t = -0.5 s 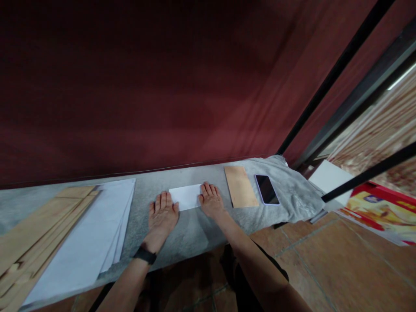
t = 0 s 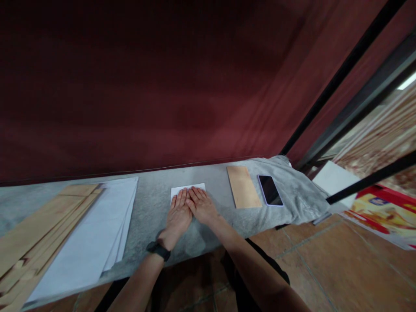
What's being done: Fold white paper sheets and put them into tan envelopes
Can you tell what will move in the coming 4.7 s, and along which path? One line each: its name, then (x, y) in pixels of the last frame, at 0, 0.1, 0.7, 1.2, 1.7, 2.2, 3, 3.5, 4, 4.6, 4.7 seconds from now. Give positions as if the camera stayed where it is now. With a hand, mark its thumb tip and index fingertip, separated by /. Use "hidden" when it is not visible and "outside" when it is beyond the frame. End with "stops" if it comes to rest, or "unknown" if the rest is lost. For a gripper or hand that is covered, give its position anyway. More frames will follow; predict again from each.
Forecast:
folded white paper sheet: (188, 191) (189, 191) (188, 197) (190, 197) (188, 197) (188, 193) (191, 197) (193, 197) (191, 198) (187, 194) (187, 193)
left hand: (188, 207)/(190, 194) (187, 205)/(187, 193) (184, 200)/(178, 190) (182, 201)/(173, 191) (182, 203)/(173, 192) (184, 206)/(186, 192) (197, 214)/(191, 198) (197, 214)/(190, 198) (197, 213)/(190, 198) (186, 205)/(184, 194) (185, 204)/(183, 192)
right hand: (188, 201)/(190, 191) (189, 200)/(192, 190) (193, 198)/(196, 187) (201, 196)/(204, 185) (198, 197)/(199, 186) (192, 204)/(191, 194) (198, 202)/(199, 190) (204, 200)/(205, 188) (196, 196)/(196, 185) (191, 201)/(189, 191) (191, 201)/(189, 190)

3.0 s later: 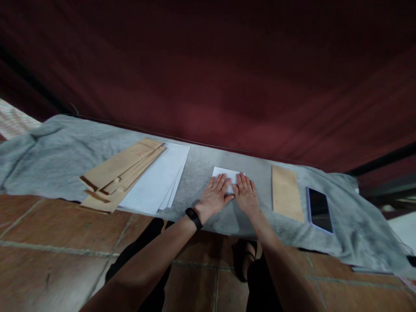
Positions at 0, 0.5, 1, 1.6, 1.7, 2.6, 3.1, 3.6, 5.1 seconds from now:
left hand: (232, 197)/(230, 180) (233, 197)/(229, 180) (233, 197)/(229, 180) (224, 185)/(224, 174) (224, 184)/(223, 172) (228, 186)/(221, 170) (223, 187)/(219, 172) (227, 186)/(229, 175) (223, 183)/(219, 170)
right hand: (235, 187)/(238, 176) (241, 187)/(244, 177) (237, 181)/(238, 171) (230, 184)/(229, 173) (230, 184)/(230, 173) (239, 187)/(242, 177) (240, 191)/(244, 178) (244, 190)/(247, 177) (237, 184)/(241, 174)

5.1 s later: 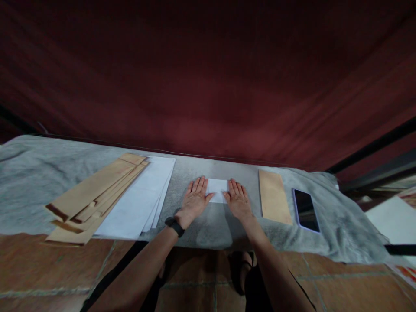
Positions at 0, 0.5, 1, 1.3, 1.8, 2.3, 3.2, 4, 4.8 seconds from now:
folded white paper sheet: (217, 191) (220, 192) (218, 192) (218, 189) (218, 197) (215, 198) (213, 198) stops
left hand: (212, 194)/(207, 181) (209, 196)/(208, 184) (207, 202)/(213, 196) (208, 193)/(212, 194) unknown
right hand: (226, 193)/(230, 182) (230, 195)/(233, 183) (224, 204)/(223, 192) (228, 198)/(223, 191) (230, 186)/(230, 185) (224, 189)/(223, 181) (222, 201)/(228, 189) (220, 204)/(220, 189) (215, 205)/(216, 192)

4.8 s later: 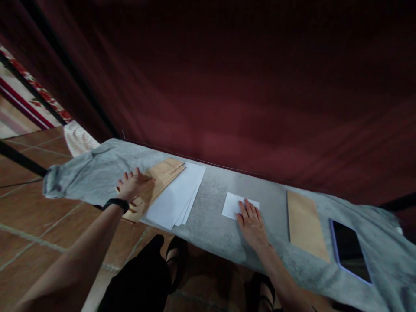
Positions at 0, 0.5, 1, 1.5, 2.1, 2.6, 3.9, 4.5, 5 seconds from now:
folded white paper sheet: (238, 206) (239, 206) (241, 207) (247, 213) (247, 213) (247, 213) (247, 213) (247, 213) (243, 207)
tan envelope: hidden hidden (125, 157) (233, 187) (227, 182) (232, 187) (231, 199) (231, 201) (215, 189)
right hand: (239, 216)/(240, 204) (238, 215)/(240, 203) (239, 214)/(240, 203) (253, 198)/(245, 197) (249, 201)/(247, 200) (248, 197)/(249, 201) unknown

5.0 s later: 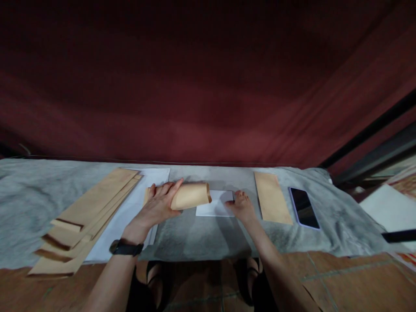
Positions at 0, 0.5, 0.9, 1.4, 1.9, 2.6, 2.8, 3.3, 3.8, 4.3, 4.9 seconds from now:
folded white paper sheet: (215, 205) (213, 207) (231, 182) (229, 183) (226, 189) (229, 197) (233, 194) (234, 192) (229, 196) stops
tan envelope: (179, 196) (179, 198) (179, 197) (179, 197) (178, 198) (179, 196) (183, 198) (188, 201) (193, 200) (197, 201) (198, 199)
left hand: (177, 209)/(181, 181) (174, 213)/(180, 184) (175, 212)/(179, 183) (175, 213)/(179, 183) (177, 213)/(178, 183) (177, 211)/(182, 182) (178, 211)/(187, 183) (184, 216)/(194, 190) (190, 217)/(197, 186) (192, 213)/(202, 186) (193, 213)/(202, 186)
right hand: (230, 204)/(233, 197) (225, 202)/(226, 196) (242, 182)/(241, 183) (242, 182)/(240, 181) (238, 187)/(235, 189) (240, 190)/(238, 194) (243, 190)/(242, 193) (245, 186)/(244, 189) (229, 195)/(230, 200) (222, 203)/(220, 206) (222, 199)/(223, 195)

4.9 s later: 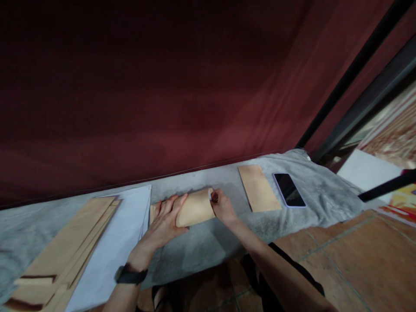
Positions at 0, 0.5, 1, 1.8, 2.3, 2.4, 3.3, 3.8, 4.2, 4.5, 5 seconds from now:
tan envelope: (184, 210) (190, 194) (184, 195) (188, 194) (189, 200) (189, 200) (186, 200) (187, 199) (188, 200) (186, 202) (188, 206)
left hand: (182, 225)/(186, 195) (183, 204)/(168, 188) (195, 209)/(193, 205) (195, 220)/(187, 204) (187, 229)/(178, 207) (185, 229)/(181, 208) (191, 218)/(194, 209) (195, 194)/(196, 184) (199, 200)/(198, 188) (209, 214)/(206, 200) (221, 237)/(213, 211)
right hand: (210, 203)/(210, 199) (211, 197)/(211, 197) (208, 200)/(208, 198) (206, 207)/(209, 207) (207, 219)/(211, 223) (211, 218)/(212, 221) (203, 218)/(195, 216) (203, 212)/(196, 216) (204, 205)/(200, 208) (193, 198)/(188, 197) (179, 192)/(176, 183)

